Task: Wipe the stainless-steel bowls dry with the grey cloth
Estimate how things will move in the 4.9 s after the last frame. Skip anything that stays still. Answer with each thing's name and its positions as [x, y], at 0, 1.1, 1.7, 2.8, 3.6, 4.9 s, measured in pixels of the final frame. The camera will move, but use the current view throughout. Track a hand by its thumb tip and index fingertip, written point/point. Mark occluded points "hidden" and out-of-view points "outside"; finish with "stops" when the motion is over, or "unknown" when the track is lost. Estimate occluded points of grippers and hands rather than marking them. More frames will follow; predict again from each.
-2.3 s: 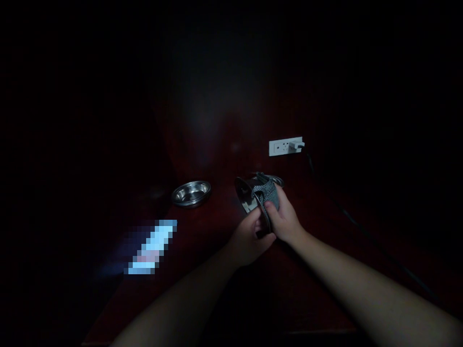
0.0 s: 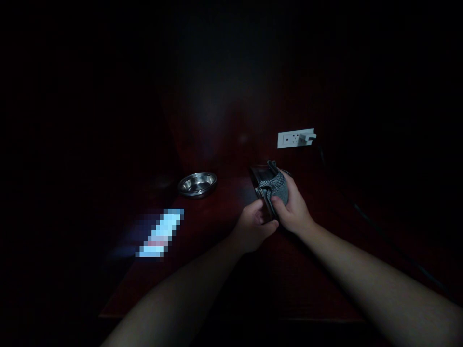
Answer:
deep stainless-steel bowl: [267, 190] [265, 190] [265, 190] [263, 188] [262, 190] [260, 196]
left hand: [283, 225]/[281, 203] [282, 217]/[285, 202] [281, 213]/[285, 200] [285, 225]/[284, 197] [264, 219]/[269, 194] [287, 230]/[289, 198]
right hand: [270, 198]/[278, 170] [272, 198]/[276, 171] [271, 199]/[278, 171] [272, 199]/[278, 174] [279, 197]/[278, 170] [284, 191]/[276, 178]

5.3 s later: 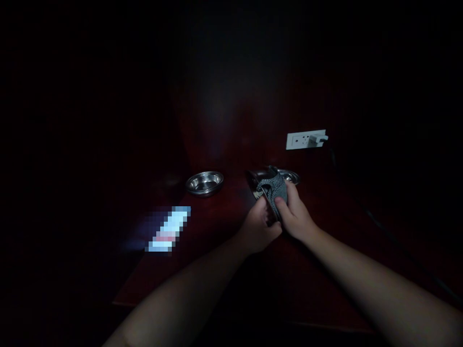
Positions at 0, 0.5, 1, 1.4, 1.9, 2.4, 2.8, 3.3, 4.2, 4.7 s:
deep stainless-steel bowl: [265, 195] [264, 191] [263, 190] [265, 189] [268, 189] [272, 190] [274, 190] [286, 195] [275, 194] [267, 201]
grey cloth: [276, 192] [275, 190] [276, 190] [276, 193] [278, 194] [279, 193] [285, 192] [308, 179] [301, 183] [289, 186]
left hand: [287, 226]/[286, 194] [272, 217]/[274, 191] [266, 218]/[269, 194] [272, 218]/[275, 198] [277, 223]/[281, 203] [278, 227]/[283, 215] [276, 226]/[284, 212] [278, 230]/[284, 222] [260, 220]/[267, 208] [249, 193]/[257, 191]
right hand: [276, 198]/[277, 180] [271, 203]/[276, 175] [269, 202]/[281, 176] [270, 204]/[280, 176] [272, 201]/[278, 179] [277, 200]/[281, 178] [281, 199]/[286, 175] [302, 184]/[291, 179] [300, 181]/[284, 182] [286, 181]/[280, 184]

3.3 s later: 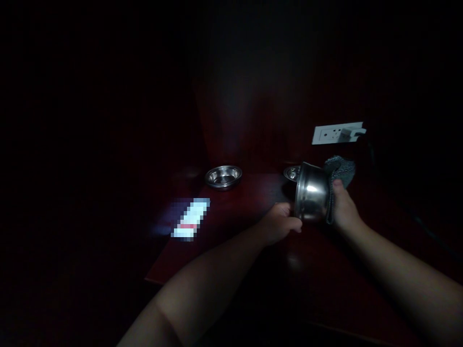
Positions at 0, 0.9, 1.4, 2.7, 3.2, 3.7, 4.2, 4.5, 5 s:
deep stainless-steel bowl: [312, 193] [299, 191] [289, 198] [284, 194] [284, 194] [284, 195] [287, 189] stops
grey cloth: [339, 176] [329, 181] [316, 183] [302, 180] [297, 177] [298, 182] [305, 174] [299, 178] [296, 187]
left hand: [302, 228]/[309, 221] [283, 217]/[291, 205] [270, 189]/[278, 186] [259, 182]/[269, 183] [260, 182]/[272, 183] [250, 181]/[264, 180] [303, 206]/[297, 187] [283, 189]/[284, 185] [276, 185]/[284, 182]
right hand: [333, 181]/[317, 176] [329, 178]/[309, 178] [314, 178]/[305, 180] [311, 186]/[304, 182] [308, 186]/[302, 172] [308, 187]/[303, 178] [316, 178]/[304, 179] [310, 184]/[301, 178] [297, 199]/[299, 176]

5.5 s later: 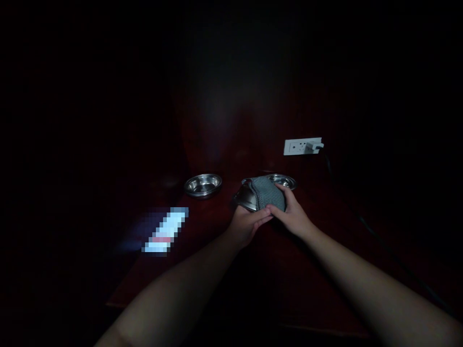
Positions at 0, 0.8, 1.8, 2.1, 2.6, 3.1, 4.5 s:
grey cloth: [268, 195] [262, 189] [261, 188] [267, 188] [271, 190] [271, 189] [273, 196]
left hand: [272, 211]/[267, 194] [251, 195]/[250, 188] [257, 202]/[252, 188] [264, 207]/[260, 191] [248, 198]/[254, 195] [242, 193]/[252, 193] [237, 192]/[247, 192]
right hand: [268, 206]/[275, 186] [277, 197]/[278, 194] [275, 192]/[269, 205] [274, 196]/[277, 207] [278, 194]/[279, 209] [278, 195]/[273, 209] [281, 200]/[279, 199]

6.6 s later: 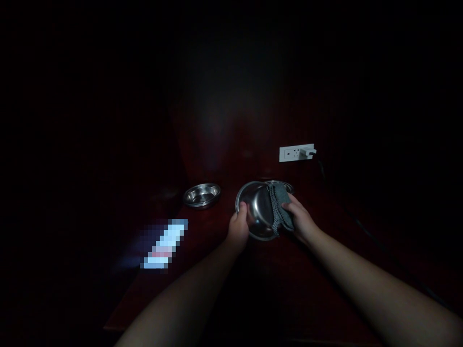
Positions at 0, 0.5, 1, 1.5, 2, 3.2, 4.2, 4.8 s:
deep stainless-steel bowl: [260, 209] [263, 211] [263, 217] [269, 210] [264, 208] stops
left hand: [242, 203]/[252, 206] [245, 203]/[253, 206] [246, 202]/[251, 202] [266, 214]/[258, 202] [268, 215]/[252, 199] [265, 213]/[252, 201] [255, 205]/[251, 199] [260, 209]/[254, 201]
right hand: [281, 203]/[277, 192] [281, 196]/[276, 193] [279, 197]/[274, 194] [288, 190]/[284, 191] [280, 195]/[275, 191] stops

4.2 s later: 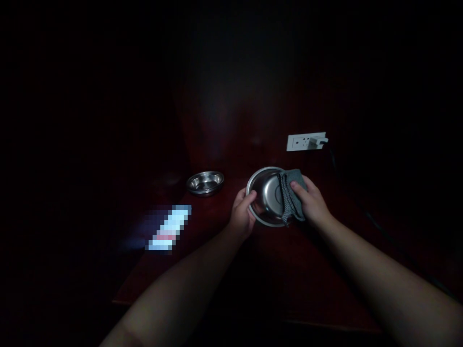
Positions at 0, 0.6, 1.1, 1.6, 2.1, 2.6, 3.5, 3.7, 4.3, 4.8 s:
left hand: [260, 193]/[255, 187] [264, 197]/[258, 189] [266, 195]/[259, 191] [269, 197]/[261, 190] [249, 188]/[256, 185] [268, 201]/[258, 187] [269, 202]/[259, 189] [270, 202]/[259, 190] [273, 204]/[261, 189] [267, 200]/[259, 187]
right hand: [290, 184]/[286, 178] [289, 184]/[289, 175] [284, 190]/[286, 175] [280, 194]/[283, 176] [283, 186]/[287, 176] [284, 188]/[287, 174] [282, 193]/[283, 174] [283, 191]/[284, 175] [290, 183]/[290, 175] [285, 187]/[291, 175]

